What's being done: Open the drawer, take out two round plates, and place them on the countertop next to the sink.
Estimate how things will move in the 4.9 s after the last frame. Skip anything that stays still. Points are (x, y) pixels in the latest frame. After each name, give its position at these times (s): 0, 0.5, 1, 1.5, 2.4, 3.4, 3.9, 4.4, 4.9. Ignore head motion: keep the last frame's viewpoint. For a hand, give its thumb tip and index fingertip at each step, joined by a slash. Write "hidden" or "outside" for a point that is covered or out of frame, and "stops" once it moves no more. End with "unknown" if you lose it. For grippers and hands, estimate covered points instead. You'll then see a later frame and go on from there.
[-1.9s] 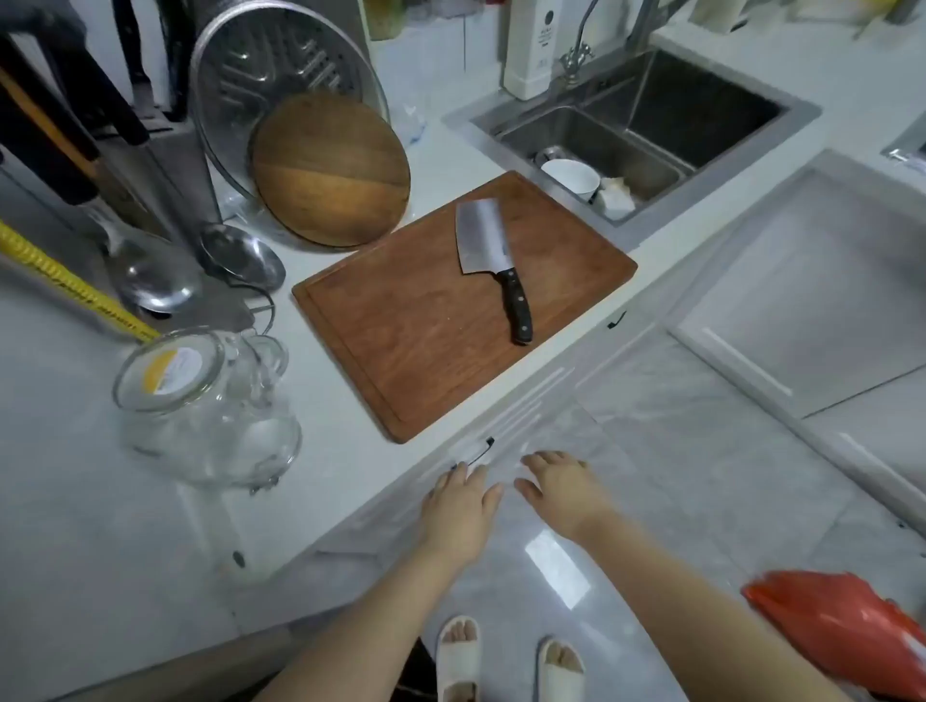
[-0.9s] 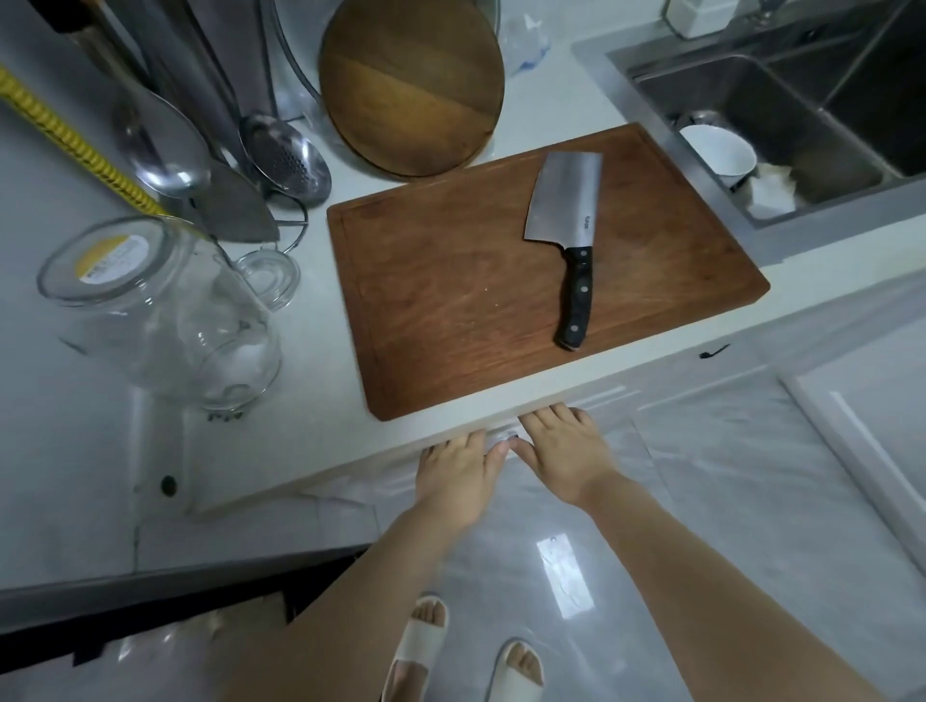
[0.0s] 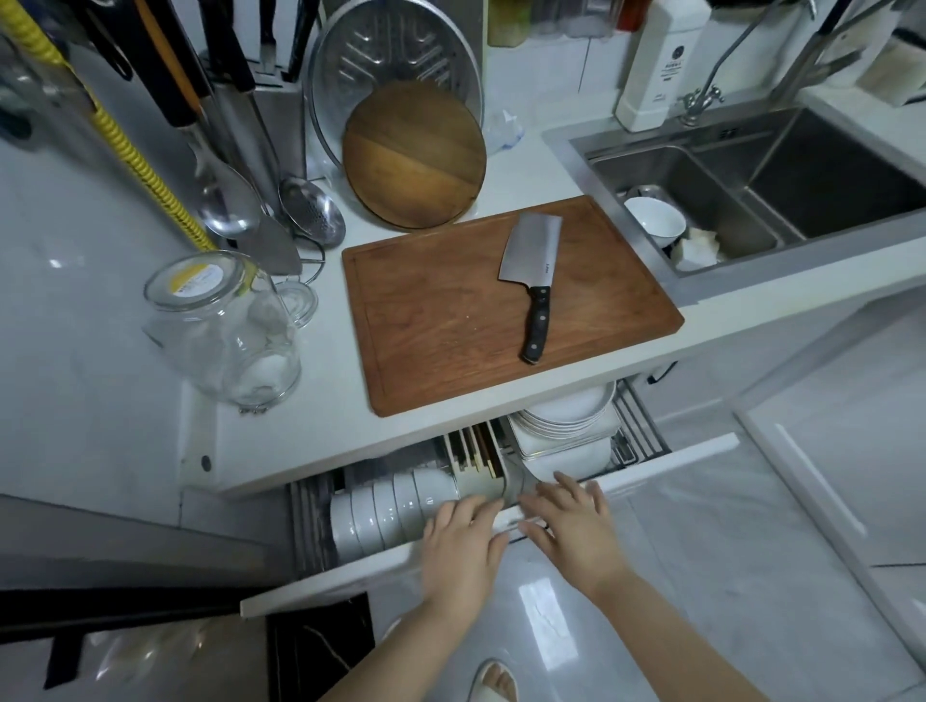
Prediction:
white dish rack drawer: (485, 485) (487, 522) (493, 545) stops
round white plate: (567, 400) (567, 400) (567, 400) (567, 400) (613, 453) (664, 456) (702, 459) (808, 484) outside
round white plate: hidden hidden hidden hidden hidden (565, 455) (585, 462) (625, 489) (663, 508)
left hand: (510, 539)/(509, 521) (514, 594)/(521, 575) (533, 652)/(542, 640) (544, 657)/(547, 647) (560, 476)/(537, 451) (560, 468)/(545, 462) (552, 471)/(542, 441) (580, 499)/(565, 465) (611, 515)/(602, 468)
right hand: (522, 514)/(523, 517) (537, 590)/(532, 582) (554, 643)/(551, 633) (577, 639)/(577, 637) (625, 498)/(646, 490) (683, 515)/(698, 482) (719, 520)/(731, 490) (817, 561)/(837, 521) outside

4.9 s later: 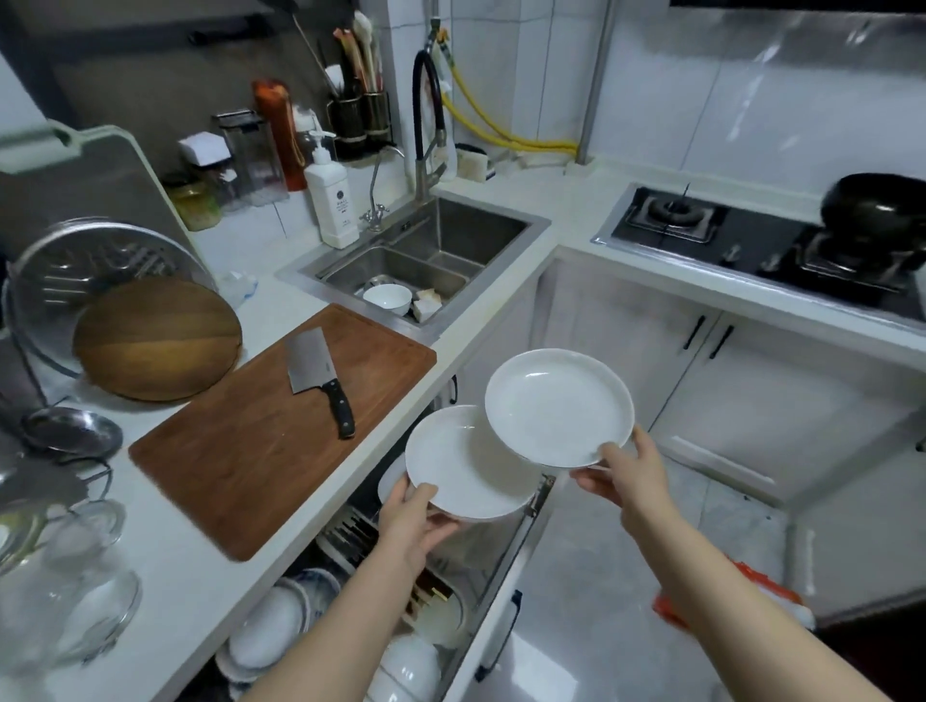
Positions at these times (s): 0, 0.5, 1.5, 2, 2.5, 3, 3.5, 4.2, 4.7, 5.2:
round white plate: (558, 408) (648, 384) (677, 276) (657, 232) (628, 193) (581, 170) (557, 152) (540, 155) (530, 160) (521, 164)
round white plate: (467, 463) (536, 425) (595, 315) (593, 267) (584, 222) (536, 197) (517, 180) (503, 177) (495, 181) (488, 182)
left hand: (441, 488)/(425, 466) (504, 444)/(490, 430) (569, 331)/(550, 325) (577, 283)/(559, 283) (571, 240)/(556, 239) (521, 212)/(516, 214) (505, 189)/(499, 195) (493, 181)/(487, 187) stops
right hand: (603, 457)/(616, 419) (694, 431)/(708, 396) (711, 303)/(717, 288) (685, 250)/(687, 240) (652, 208)/(648, 196) (600, 182)/(602, 179) (573, 160)/(578, 159) (555, 160)/(557, 166) (545, 164)/(549, 168) (537, 169)/(541, 170)

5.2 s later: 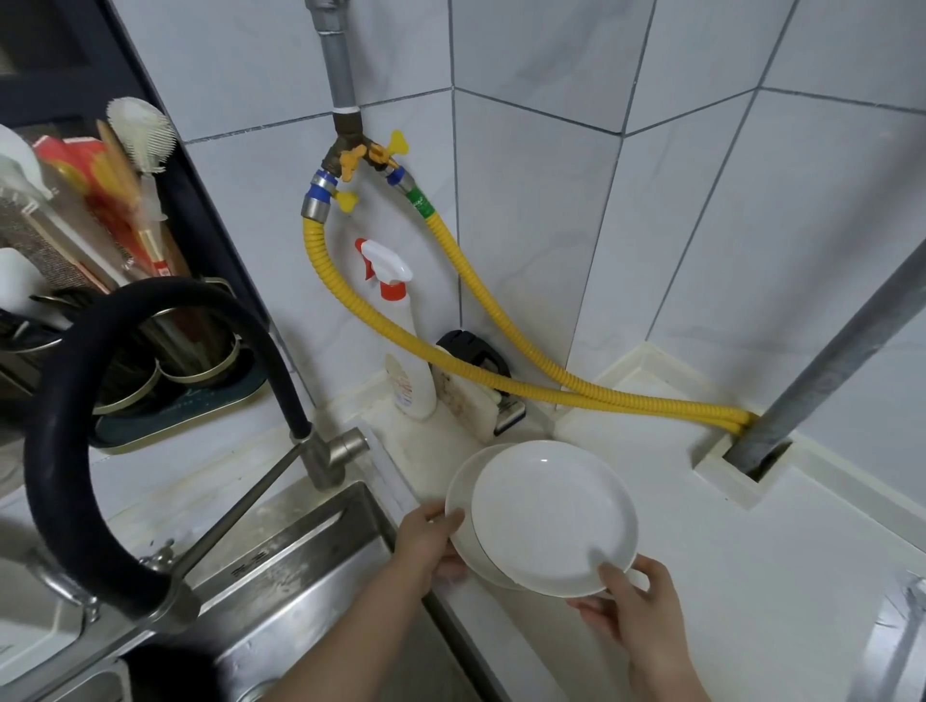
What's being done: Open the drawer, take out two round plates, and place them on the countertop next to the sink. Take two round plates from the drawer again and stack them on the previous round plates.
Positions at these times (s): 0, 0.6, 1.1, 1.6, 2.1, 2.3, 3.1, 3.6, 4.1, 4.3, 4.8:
round white plate: (554, 518) (525, 499) (518, 510) stops
round white plate: (463, 515) (523, 583) stops
left hand: (464, 512)/(460, 506) (455, 500)/(458, 485) (454, 513)/(453, 502) (453, 516)/(448, 501) (445, 650)/(448, 633) outside outside unknown
right hand: (597, 565)/(610, 556) (582, 526)/(575, 521) (570, 532)/(571, 506) (569, 532)/(575, 518) (532, 666)/(527, 653) outside outside unknown

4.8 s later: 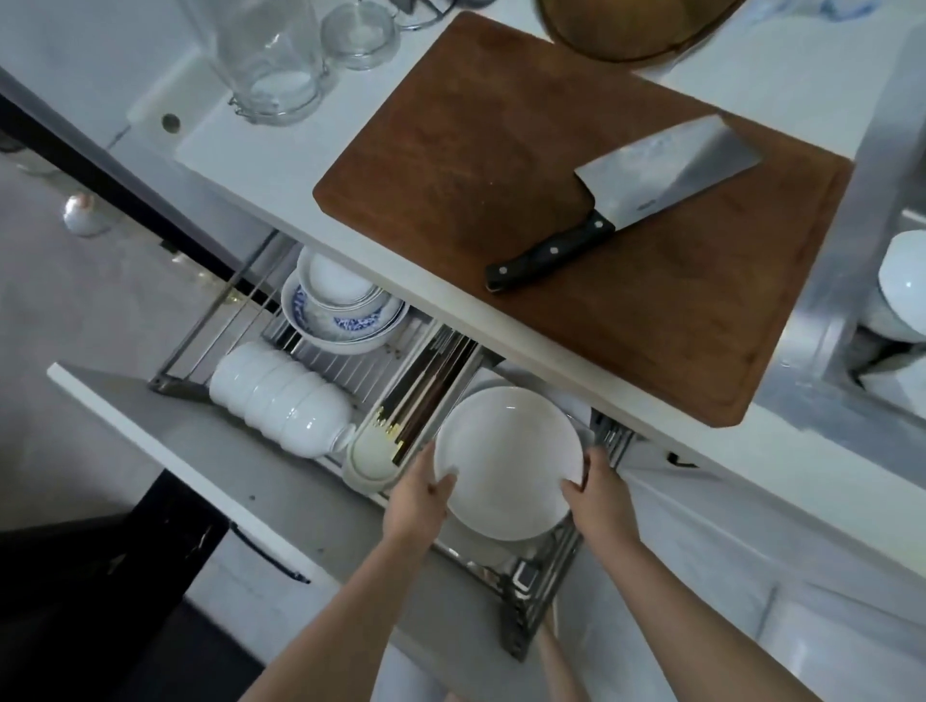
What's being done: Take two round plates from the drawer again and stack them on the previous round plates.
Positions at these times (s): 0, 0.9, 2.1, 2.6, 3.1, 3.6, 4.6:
round white plate: (508, 462) (536, 476) (777, 698) outside hidden hidden hidden
round white plate: hidden (459, 440) (569, 576) outside outside outside outside
left hand: (456, 468)/(437, 435) (454, 468)/(451, 450) (517, 599)/(502, 540) outside outside outside outside
right hand: (563, 477)/(578, 455) (591, 502)/(606, 474) outside outside unknown

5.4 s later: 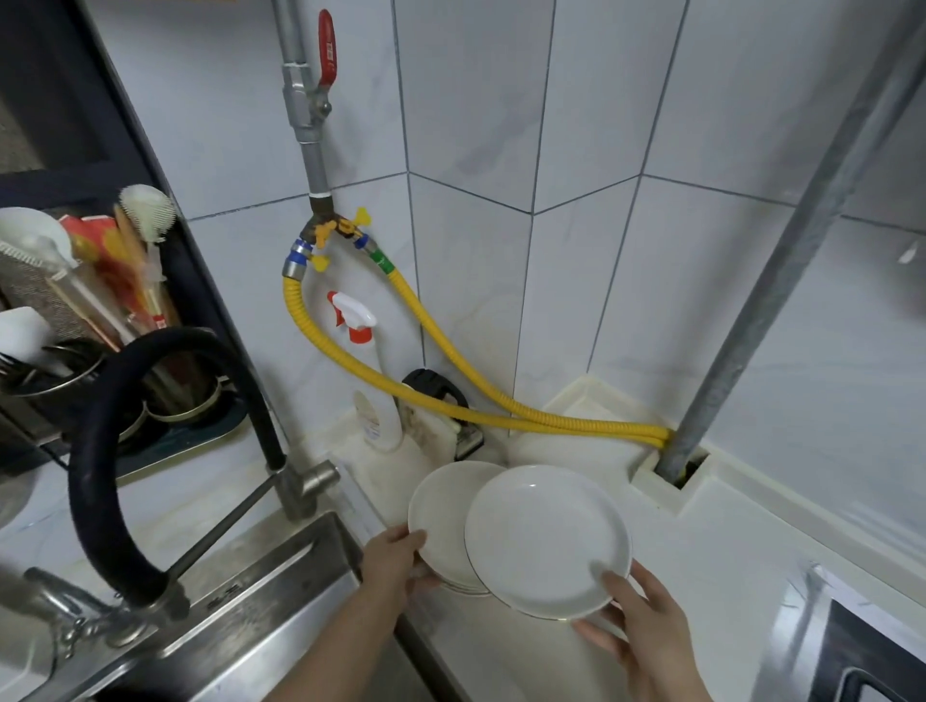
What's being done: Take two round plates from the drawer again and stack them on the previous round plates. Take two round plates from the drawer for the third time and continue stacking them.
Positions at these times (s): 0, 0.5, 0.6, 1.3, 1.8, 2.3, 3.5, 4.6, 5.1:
round white plate: (547, 540) (515, 533) (507, 532) (473, 509) (476, 518) (469, 506) stops
round white plate: (444, 521) (427, 516) (423, 515) (475, 580) (475, 580) (475, 580) (475, 580) hidden hidden
left hand: (427, 537)/(424, 530) (425, 536)/(411, 534) (422, 529)/(410, 534) (406, 505)/(409, 494) (412, 516)/(410, 506) (412, 596)/(416, 594) outside unknown
right hand: (594, 571)/(601, 551) (560, 561)/(567, 540) (553, 559)/(561, 538) (533, 517)/(522, 505) (528, 529)/(528, 513) (525, 614)/(521, 605) outside unknown

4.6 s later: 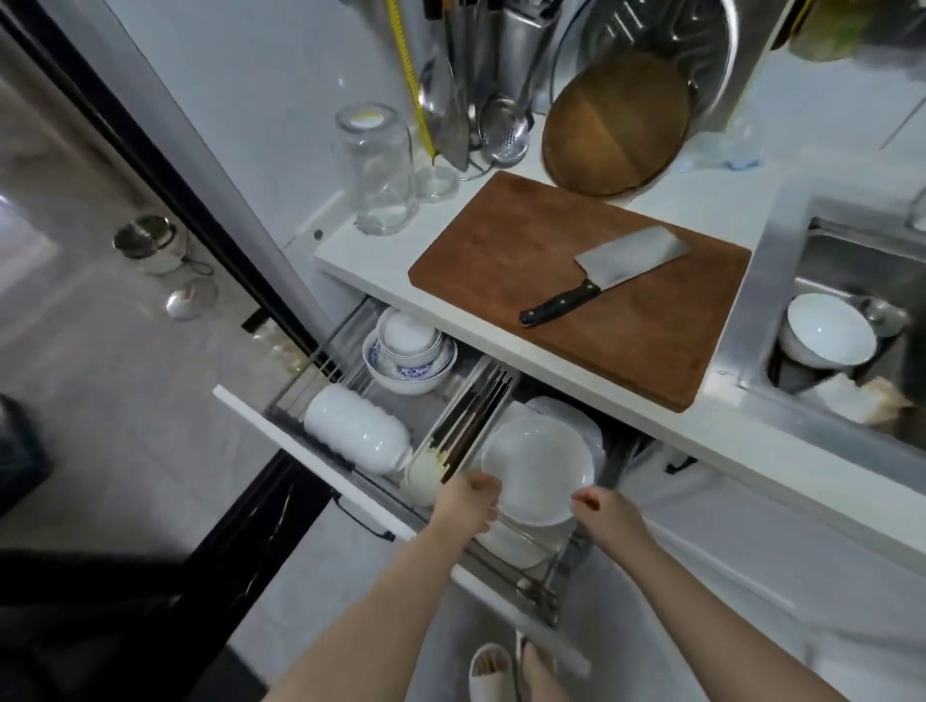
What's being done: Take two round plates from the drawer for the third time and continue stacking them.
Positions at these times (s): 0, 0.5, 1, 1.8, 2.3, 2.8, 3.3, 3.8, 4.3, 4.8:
round white plate: (537, 469) (535, 468) (534, 480) (581, 505) (588, 520) (654, 571) (869, 663) outside outside outside
round white plate: hidden hidden hidden (511, 455) (519, 457) (541, 477) (683, 567) outside outside outside
left hand: (495, 484)/(502, 486) (483, 464)/(484, 463) (479, 472)/(491, 464) (488, 462)/(483, 463) (489, 465)/(480, 458) (498, 481)/(496, 475) (614, 555)/(621, 550) (884, 557)/(887, 515) outside outside
right hand: (570, 501)/(569, 497) (568, 477)/(585, 465) (576, 485)/(586, 481) (611, 521)/(627, 518) (622, 545)/(635, 540) (701, 634)/(715, 626) outside outside outside outside

